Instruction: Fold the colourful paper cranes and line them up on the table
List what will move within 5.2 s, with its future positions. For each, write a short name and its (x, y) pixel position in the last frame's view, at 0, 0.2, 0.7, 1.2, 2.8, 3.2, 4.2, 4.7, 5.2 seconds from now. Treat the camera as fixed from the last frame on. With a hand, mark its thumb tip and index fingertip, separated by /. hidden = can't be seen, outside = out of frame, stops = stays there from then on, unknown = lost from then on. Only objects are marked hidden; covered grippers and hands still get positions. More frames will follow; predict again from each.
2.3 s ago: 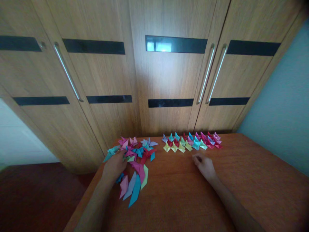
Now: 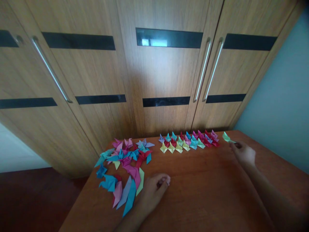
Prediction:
light green paper crane: (227, 138) (224, 142) stops
magenta paper crane: (126, 161) (126, 161) (126, 161) (126, 161) (124, 162) (125, 160) (174, 176) (225, 145) (225, 149)
left hand: (169, 180)/(171, 183) (169, 179)/(171, 184) (170, 180)/(172, 186) (170, 181)/(172, 187) (119, 162)/(122, 161) (120, 161)/(122, 161) (169, 178)/(170, 177) (171, 180)/(173, 185) (171, 181)/(173, 186)
right hand: (230, 142)/(232, 144) (227, 146)/(230, 147) (224, 145)/(227, 147) (223, 146)/(227, 147) (187, 160)/(186, 163) (188, 159)/(185, 162) (180, 173)/(179, 176) (231, 150)/(231, 150) (228, 152)/(231, 153)

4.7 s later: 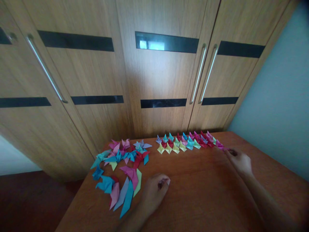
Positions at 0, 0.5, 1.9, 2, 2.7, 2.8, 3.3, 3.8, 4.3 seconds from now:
blue paper crane: (132, 155) (132, 155) (132, 155) (132, 155) (134, 157) (134, 156) (132, 152) (166, 175) (167, 176)
left hand: (169, 180)/(171, 185) (168, 181)/(171, 186) (168, 182)/(172, 184) (166, 180)/(170, 181) (133, 162)/(133, 158) (133, 161)/(133, 158) (127, 154)/(129, 152) (159, 176)/(164, 176) (163, 177)/(164, 177)
right hand: (225, 150)/(226, 151) (223, 152)/(226, 153) (202, 155)/(202, 159) (195, 156)/(196, 161) (182, 161)/(184, 167) (182, 161)/(184, 167) (182, 161)/(184, 167) (172, 175)/(170, 171) (172, 175)/(171, 178)

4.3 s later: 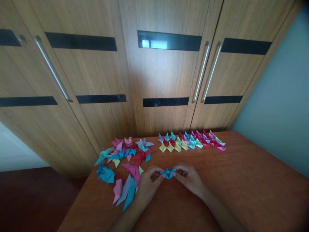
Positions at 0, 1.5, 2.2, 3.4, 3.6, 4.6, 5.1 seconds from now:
blue paper crane: (168, 174) (213, 148) stops
blue paper crane: (130, 152) (130, 152) (130, 152) (131, 153) (135, 153) (155, 161) (169, 168)
left hand: (164, 175)/(165, 174) (166, 178)/(168, 181) (166, 179)/(169, 181) (127, 153)/(131, 147) (131, 152)/(138, 149) (155, 156)/(154, 155) (169, 167)/(167, 165)
right hand: (173, 173)/(172, 175) (217, 151)/(219, 151) (216, 151)/(220, 152) (179, 162)/(179, 165) (179, 162)/(179, 165) (178, 164)/(177, 167) (173, 170)/(172, 170)

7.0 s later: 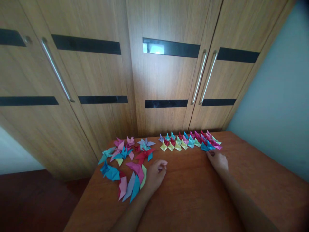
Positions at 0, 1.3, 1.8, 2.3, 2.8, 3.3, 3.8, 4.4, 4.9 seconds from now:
red paper crane: (137, 150) (140, 149) (141, 140) (167, 171) (168, 168) (202, 151) (198, 149) stops
left hand: (165, 168)/(167, 164) (140, 151)/(139, 151) (137, 142)/(138, 140) (162, 172)/(167, 171) (162, 175)/(163, 166) (163, 179)/(165, 168) (163, 181)/(166, 170) (163, 181)/(166, 169) (163, 181)/(168, 172)
right hand: (208, 153)/(208, 153) (174, 163)/(173, 165) (174, 163)/(173, 165) (174, 166)/(169, 168) (174, 166)/(174, 168) (203, 153)/(205, 154) (199, 152)/(202, 153) (200, 151)/(203, 153) (176, 164)/(176, 167)

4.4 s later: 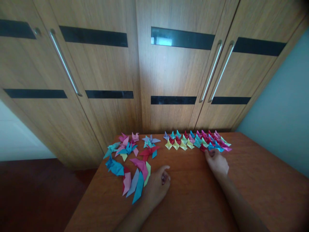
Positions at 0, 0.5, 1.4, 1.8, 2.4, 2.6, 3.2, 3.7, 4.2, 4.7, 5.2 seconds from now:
light pink paper crane: (127, 182) (127, 182) (130, 179) (164, 169) (175, 168) (176, 169) (181, 167) (197, 152) (200, 148) stops
left hand: (167, 180)/(171, 168) (167, 179)/(172, 171) (128, 189)/(130, 178) (157, 179)/(162, 169) (169, 173)/(173, 162) (168, 169)/(172, 169) (179, 167)/(179, 166) (198, 158)/(199, 160) (200, 152)/(202, 153) (195, 158)/(198, 154) (138, 154)/(139, 152)
right hand: (207, 151)/(210, 153) (181, 163)/(181, 166) (182, 164)/(182, 167) (181, 165)/(176, 163) (181, 165)/(179, 167) (183, 164)/(178, 164) (187, 161)/(183, 163) (203, 162)/(203, 165) (206, 162)/(206, 166) (205, 163)/(205, 166) (186, 167)/(186, 170)

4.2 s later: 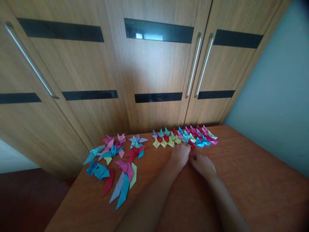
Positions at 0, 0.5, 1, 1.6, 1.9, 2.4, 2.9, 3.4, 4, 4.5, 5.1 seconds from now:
bright pink paper crane: hidden hidden hidden hidden (115, 146) (116, 144) (115, 144) (115, 145) (157, 165) (162, 170) (167, 166)
left hand: (186, 149)/(188, 150) (181, 156)/(183, 152) (120, 157)/(122, 155) (118, 146)/(118, 142) (120, 146)/(119, 146) (115, 145)/(116, 145) unknown
right hand: (193, 158)/(193, 161) (192, 159)/(192, 162) (172, 165)/(172, 168) (165, 162)/(165, 165) (165, 163)/(166, 165) (166, 163)/(166, 165) (165, 163)/(166, 166) (165, 163)/(165, 165) (166, 161)/(164, 163) (164, 165)/(165, 170) (170, 157)/(167, 162)

